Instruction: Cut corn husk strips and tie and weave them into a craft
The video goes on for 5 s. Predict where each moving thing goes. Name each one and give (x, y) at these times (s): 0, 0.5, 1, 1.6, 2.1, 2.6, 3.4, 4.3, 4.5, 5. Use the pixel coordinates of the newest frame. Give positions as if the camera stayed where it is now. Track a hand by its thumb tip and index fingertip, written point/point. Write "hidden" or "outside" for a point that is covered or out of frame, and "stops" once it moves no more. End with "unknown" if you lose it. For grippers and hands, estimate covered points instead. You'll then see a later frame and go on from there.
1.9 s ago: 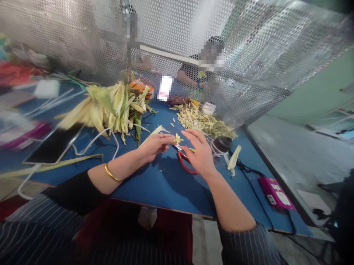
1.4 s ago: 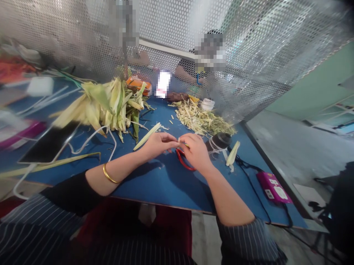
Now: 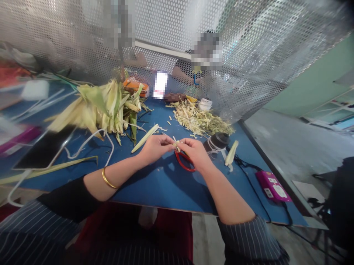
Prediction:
small woven husk knot: (176, 146) (175, 139) (175, 136) (173, 138) (170, 140) hidden hidden hidden hidden hidden
pale folded corn husk: (145, 138) (145, 138) (145, 138) (145, 138) (145, 138) (145, 138) (145, 138) (160, 132) (168, 140) (172, 140)
left hand: (177, 147)/(176, 146) (175, 142)/(175, 144) (174, 141)/(174, 141) (175, 141)/(175, 141) (171, 135)/(169, 138) (168, 133)/(167, 134) (182, 168)/(172, 167) (161, 133)/(160, 136) (168, 141)/(166, 145) (162, 139)/(160, 146)
right hand: (177, 142)/(177, 147) (189, 133)/(185, 135) (172, 144)/(172, 149) (172, 148)/(172, 151) (169, 150)/(169, 154) (198, 125)/(194, 127) (173, 152)/(168, 149) (177, 143)/(174, 140) (180, 139)/(180, 128) (184, 136)/(185, 140)

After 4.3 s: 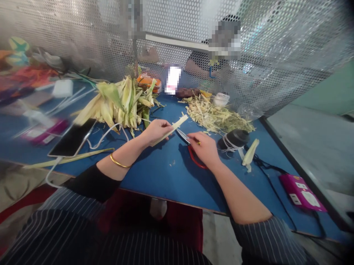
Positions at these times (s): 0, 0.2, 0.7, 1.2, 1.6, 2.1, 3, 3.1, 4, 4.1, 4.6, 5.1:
pale folded corn husk: (173, 127) (182, 135) (185, 136) (185, 132) (253, 109) (250, 127) (244, 156) stops
long green corn husk: hidden hidden hidden hidden hidden hidden (168, 106) (173, 112) (176, 131) (176, 130) (179, 135) (181, 136)
left hand: (174, 128)/(173, 132) (180, 136)/(179, 141) (175, 135)/(173, 141) (174, 130)/(172, 137) (174, 120)/(174, 127) (148, 104)/(148, 101) (157, 103)/(157, 110) (160, 106)/(158, 114) (178, 123)/(172, 127) (177, 122)/(170, 127) (181, 129)/(177, 134) (181, 126)/(178, 133)
right hand: (190, 139)/(187, 136) (193, 135)/(193, 124) (198, 132)/(198, 136) (195, 136)/(194, 125) (248, 132)/(251, 130) (242, 136)/(247, 131) (190, 129)/(199, 111) (190, 128)/(194, 116) (177, 136)/(180, 141) (178, 135)/(180, 140) (176, 135)/(181, 140) (182, 132)/(183, 141)

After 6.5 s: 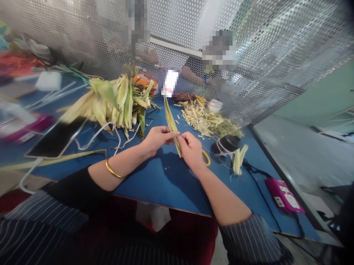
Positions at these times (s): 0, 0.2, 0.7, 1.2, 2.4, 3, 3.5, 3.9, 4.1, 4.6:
red and yellow scissors: (206, 158) (206, 158) (206, 158) (206, 158) (188, 138) (187, 142) stops
long green corn husk: (173, 129) (175, 129) (166, 120) (176, 132) (159, 114) (164, 121) (165, 123) (164, 124) (164, 123) (166, 126)
left hand: (181, 134)/(177, 135) (178, 132)/(177, 135) (174, 125)/(170, 127) (175, 134)/(175, 135) (161, 116)/(159, 119) (167, 124)/(165, 126) (168, 125)/(165, 128) (167, 125)/(164, 128) (166, 125)/(164, 128) (170, 128)/(167, 132)
right hand: (179, 136)/(180, 144) (180, 134)/(180, 141) (177, 135)/(176, 140) (184, 133)/(181, 134) (182, 140)/(183, 134) (179, 140)/(178, 135) (177, 147)/(176, 140) unknown

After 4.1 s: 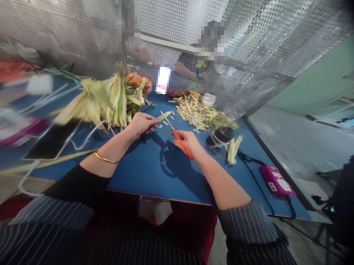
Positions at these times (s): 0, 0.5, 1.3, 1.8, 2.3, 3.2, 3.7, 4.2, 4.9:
red and yellow scissors: (177, 137) (179, 137) (178, 139) (178, 139) (184, 133) (185, 133) (182, 138) stops
long green corn husk: (158, 119) (160, 122) (160, 125) (160, 126) (154, 118) (154, 126) (172, 135) (174, 133) (172, 132)
left hand: (161, 121)/(159, 124) (164, 124)/(161, 128) (164, 127)/(162, 129) (164, 128)/(161, 131) (157, 119)/(157, 121) (163, 122)/(161, 123) (179, 132)/(174, 133) (178, 129)/(174, 136) (177, 126)/(170, 134)
right hand: (174, 142)/(171, 137) (170, 139)/(172, 138) (176, 142)/(174, 141) (174, 143)/(175, 142) (176, 136)/(182, 134) (184, 135)/(186, 130) (178, 127)/(179, 130) (179, 128)/(180, 128) (178, 131)/(178, 128)

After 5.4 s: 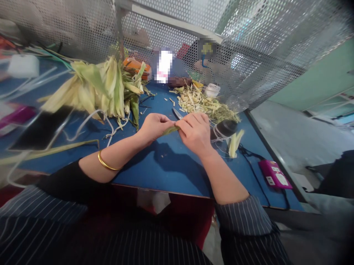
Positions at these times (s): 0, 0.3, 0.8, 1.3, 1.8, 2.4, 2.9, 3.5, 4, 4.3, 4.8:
long green corn husk: (171, 130) (171, 130) (168, 129) (180, 110) (174, 115) (175, 116) (194, 103) (198, 109) (185, 118) (188, 118) (185, 123)
narrow corn husk strip: hidden hidden hidden hidden hidden hidden (171, 108) (175, 107) (178, 130) (180, 127) (177, 125)
left hand: (177, 123)/(172, 128) (176, 123)/(171, 129) (175, 121)/(170, 127) (174, 112)/(171, 111) (178, 121)/(173, 124) (179, 122)/(177, 122) (169, 115)/(171, 120) (171, 113)/(173, 118) (181, 124)/(178, 128) (182, 124)/(179, 129) (179, 121)/(177, 125)
right hand: (180, 125)/(177, 127) (178, 126)/(177, 129) (176, 128)/(175, 131) (182, 121)/(184, 120) (174, 126)/(181, 128) (180, 122)/(185, 124) (200, 111)/(201, 113) (203, 113)/(203, 106) (183, 119)/(182, 123) (186, 118)/(186, 122) (184, 119)/(182, 123)

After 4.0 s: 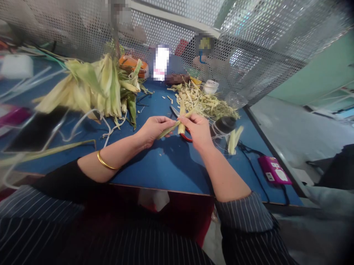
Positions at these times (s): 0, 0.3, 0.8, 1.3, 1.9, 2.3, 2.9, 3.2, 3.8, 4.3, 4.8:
long green corn husk: (182, 116) (185, 115) (182, 121) (184, 119) (169, 115) (176, 118) (177, 117) (177, 117) (172, 117) (167, 115) (164, 110)
narrow corn husk strip: (173, 127) (175, 125) (172, 123) (175, 126) (171, 131) (171, 142) stops
left hand: (178, 122)/(175, 126) (179, 122)/(176, 126) (175, 119)/(174, 123) (180, 126)/(174, 124) (168, 115)/(166, 115) (174, 121)/(172, 121) (175, 122)/(176, 125) (176, 121)/(178, 127) (172, 119)/(174, 124) (170, 120)/(169, 120) (166, 117)/(169, 117)
right hand: (180, 117)/(179, 120) (183, 115)/(183, 120) (181, 117)/(180, 121) (182, 116)/(183, 123) (173, 129)/(174, 129) (180, 118)/(179, 119) (178, 120)/(176, 122) (178, 121)/(176, 122) (178, 121)/(177, 124) (185, 115)/(185, 117) (181, 117)/(181, 116)

